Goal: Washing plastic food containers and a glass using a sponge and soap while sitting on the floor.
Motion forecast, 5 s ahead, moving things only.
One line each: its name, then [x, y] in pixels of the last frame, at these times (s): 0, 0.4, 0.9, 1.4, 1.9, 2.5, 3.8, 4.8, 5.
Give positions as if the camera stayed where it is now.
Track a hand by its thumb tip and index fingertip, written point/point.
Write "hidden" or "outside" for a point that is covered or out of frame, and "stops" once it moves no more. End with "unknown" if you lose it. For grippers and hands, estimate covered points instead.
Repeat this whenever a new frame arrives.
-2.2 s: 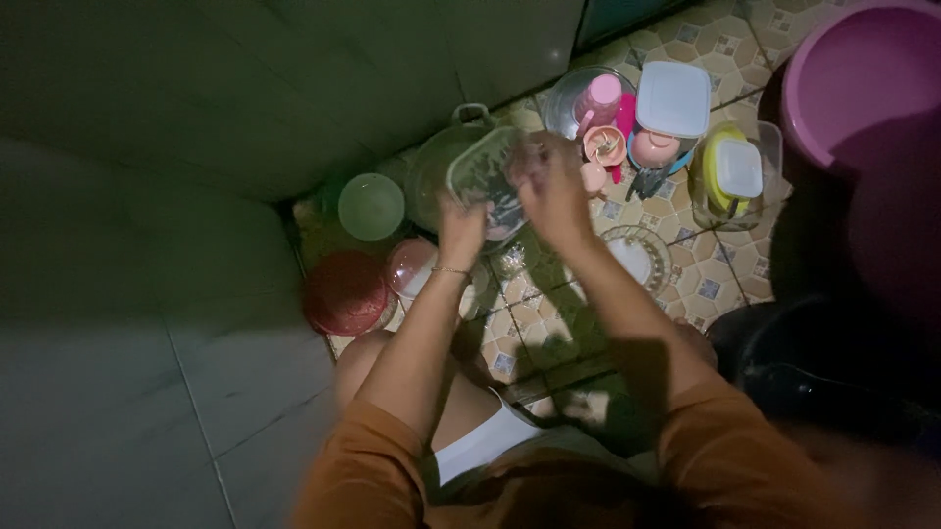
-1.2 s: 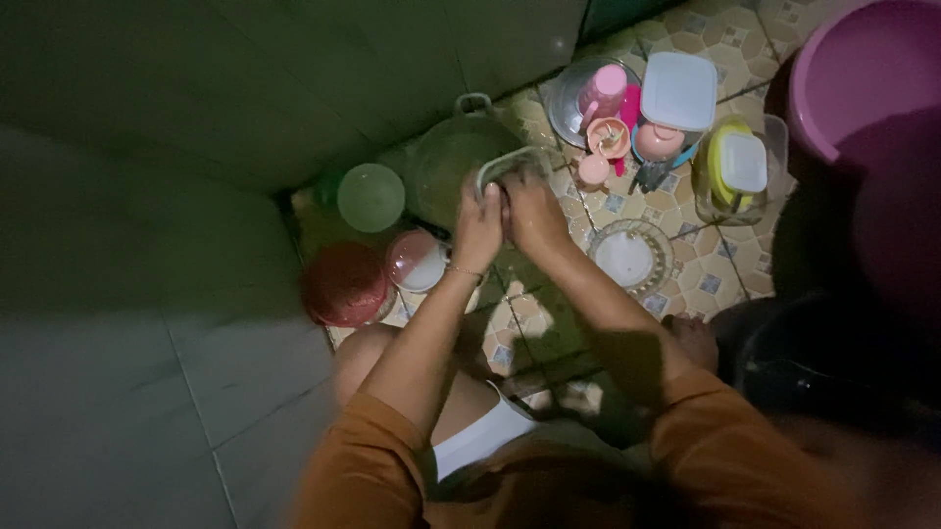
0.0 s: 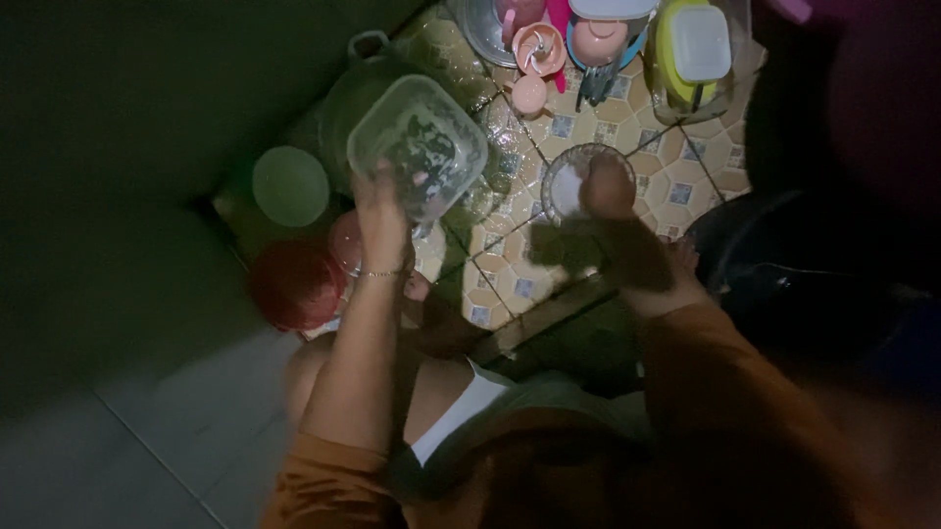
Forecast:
clear square plastic container: [418, 148] [416, 150] [445, 134] [463, 153] [465, 148] [462, 148] [448, 152] stops
pink dish sponge: [603, 191] [599, 175] [581, 120] [468, 141] [448, 173] [436, 165] [436, 181] [436, 198] [429, 189]
left hand: [381, 163]/[380, 145] [383, 174]/[381, 154] [426, 155]/[401, 138] [459, 162]/[420, 131] [451, 170]/[425, 118] [445, 178]/[420, 119] [436, 181]/[395, 128] [402, 149]/[392, 126] [400, 150]/[389, 123]
right hand: [586, 172]/[594, 166] [607, 164]/[612, 166] [602, 124]/[587, 111] [473, 148]/[478, 140] [446, 208]/[433, 190] [434, 178]/[426, 152] [445, 191]/[443, 181] [440, 213]/[446, 206] [422, 216]/[412, 194]

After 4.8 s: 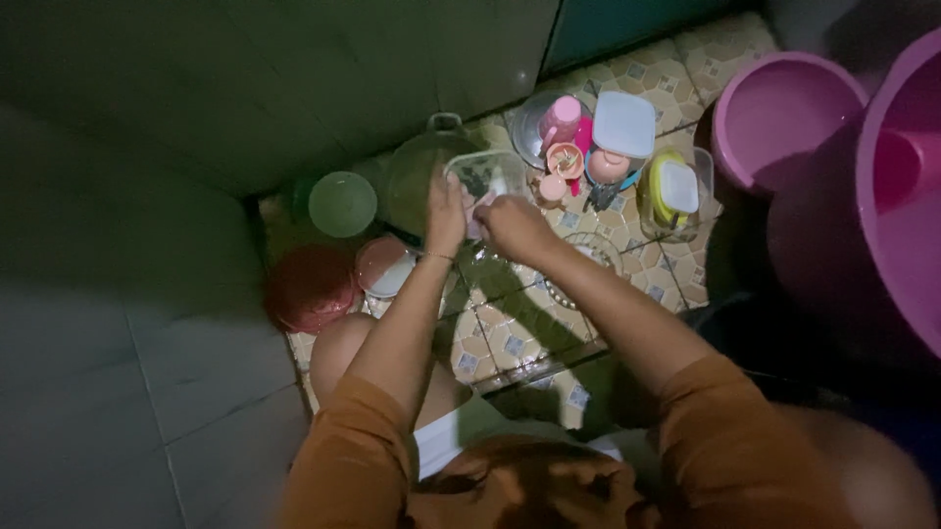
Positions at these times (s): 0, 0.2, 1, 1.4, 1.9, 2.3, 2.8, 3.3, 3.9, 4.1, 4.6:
pink dish sponge: [479, 215] [476, 204] [466, 219] [462, 226] [446, 197] [441, 202] [450, 209] [465, 196] [472, 200] [471, 205] [464, 216]
left hand: [454, 173]/[445, 157] [453, 172]/[444, 153] [452, 176]/[444, 163] [436, 174]/[479, 189] [418, 169]/[463, 197] [416, 173]/[445, 171] [428, 175]/[460, 193] [444, 177]/[453, 170] [455, 175]/[455, 169] [450, 175]/[451, 170] [444, 180]/[450, 177]
right hand: [481, 227]/[486, 223] [467, 226]/[461, 207] [462, 229]/[452, 197] [460, 236]/[443, 205] [448, 227]/[424, 190] [445, 210]/[434, 192] [451, 223]/[444, 202] [459, 213]/[454, 202] [459, 221]/[460, 201] [470, 225]/[470, 217] [461, 235]/[464, 221]

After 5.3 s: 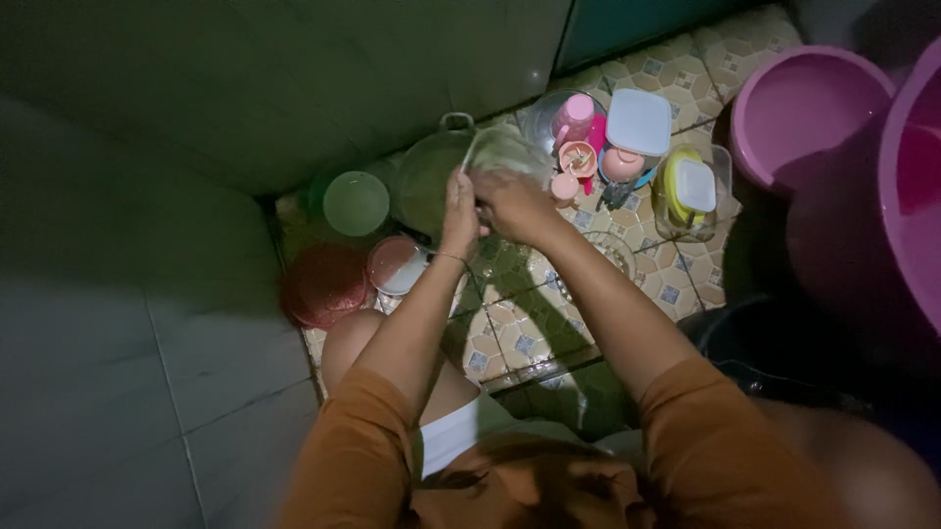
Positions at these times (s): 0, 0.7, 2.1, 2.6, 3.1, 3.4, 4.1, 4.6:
clear square plastic container: [506, 169] [496, 185] [505, 184] [517, 201] [499, 185] [494, 187] [500, 194] [502, 180]
pink dish sponge: [487, 190] [484, 214] [478, 211] [491, 197] [478, 202] [472, 230] [477, 210] [478, 194]
left hand: [463, 175]/[467, 164] [466, 175]/[483, 174] [449, 170]/[495, 182] [466, 179]/[492, 177] [453, 176]/[472, 172] [445, 174]/[458, 168] [458, 178]/[467, 173] [454, 169]/[469, 167]
right hand: [478, 211]/[467, 182] [507, 231]/[502, 226] [471, 222]/[468, 206] [484, 198]/[480, 185] [474, 223]/[481, 218] [468, 234]/[475, 225] [473, 235]/[480, 232] [469, 211]/[460, 203]

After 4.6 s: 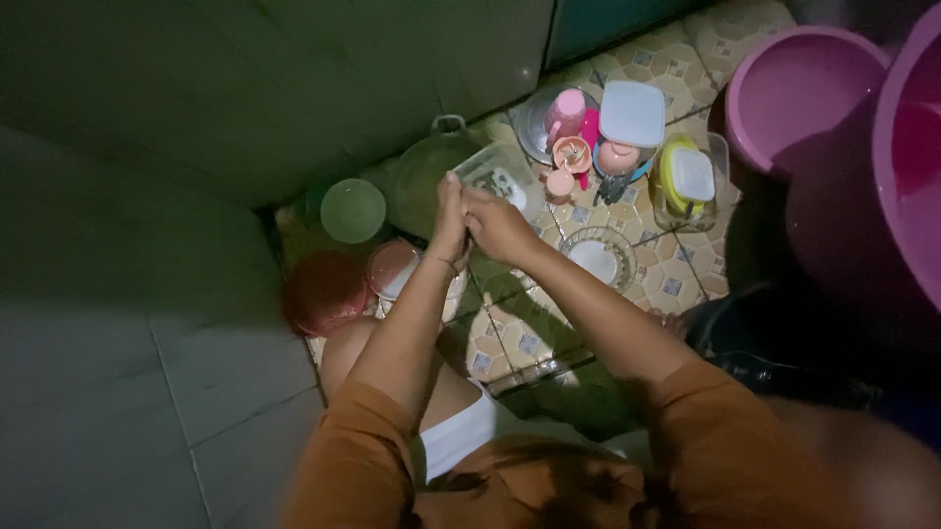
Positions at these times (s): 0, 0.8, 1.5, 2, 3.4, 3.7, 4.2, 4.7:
pink dish sponge: [473, 198] [478, 212] [479, 218] [478, 204] [480, 201] [477, 213] [478, 197] [474, 201]
left hand: [448, 175]/[464, 171] [456, 184]/[464, 176] [458, 172]/[479, 173] [456, 178]/[491, 181] [447, 176]/[462, 166] [451, 173]/[466, 172] [459, 177]/[471, 161] [450, 170]/[455, 155]
right hand: [465, 216]/[456, 208] [470, 221]/[464, 217] [498, 249]/[485, 234] [477, 218]/[460, 187] [479, 228]/[490, 218] [477, 221]/[470, 203] [474, 198]/[466, 186] [465, 208]/[467, 203]

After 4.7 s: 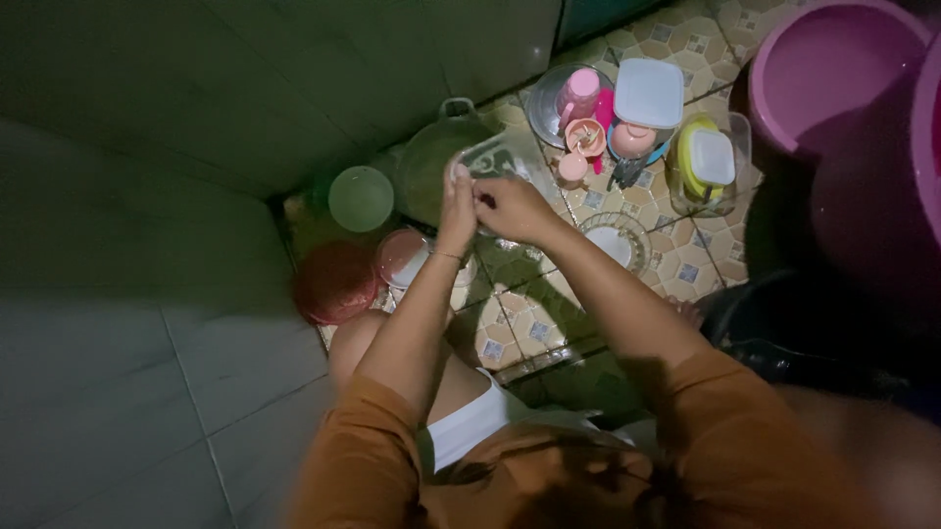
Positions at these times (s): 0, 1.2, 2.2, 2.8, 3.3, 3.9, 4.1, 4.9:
clear square plastic container: [500, 173] [503, 176] [482, 180] [491, 213] [517, 212] [505, 180] [501, 188] [437, 173]
pink dish sponge: [484, 200] [492, 190] [478, 210] [503, 226] [533, 194] [563, 114] [520, 142] [440, 203]
left hand: [460, 168]/[465, 153] [463, 169]/[471, 169] [444, 171]/[443, 168] [452, 174]/[452, 174] [484, 190]/[497, 199] [467, 170]/[480, 189] [470, 172]/[484, 188] [405, 177]/[425, 165]
right hand: [475, 206]/[477, 201] [480, 203]/[478, 186] [491, 223]/[478, 207] [509, 235]/[493, 224] [532, 183]/[516, 166] [580, 97]/[575, 79] [518, 136]/[506, 135] [455, 235]/[435, 222]

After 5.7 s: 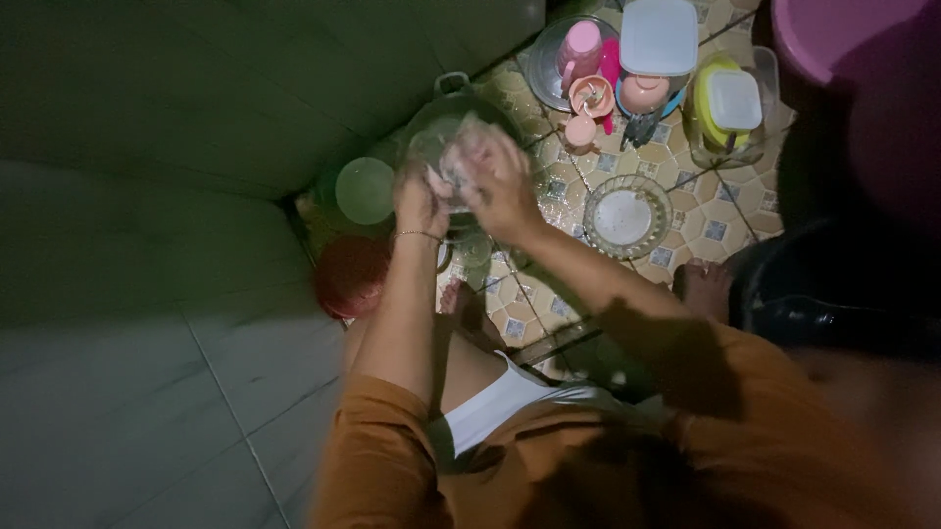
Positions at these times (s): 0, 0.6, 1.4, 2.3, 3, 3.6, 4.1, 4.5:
clear square plastic container: [453, 165] [484, 170] [487, 183] [461, 208] [492, 202] [504, 213] [499, 210] [480, 187]
pink dish sponge: [470, 153] [485, 143] [486, 158] [461, 201] [506, 157] [506, 200] [497, 203] [483, 174]
left hand: [415, 151]/[430, 137] [446, 146]/[465, 146] [463, 151]/[475, 162] [419, 190]/[440, 177] [456, 169]/[472, 165] [484, 188]/[497, 190] [479, 189]/[483, 202] [449, 158]/[465, 162]
right hand: [463, 188]/[451, 155] [472, 182]/[465, 142] [483, 188]/[475, 163] [455, 245]/[440, 215] [511, 148]/[503, 132] [507, 189]/[504, 185] [500, 186]/[487, 182] [485, 193]/[476, 168]

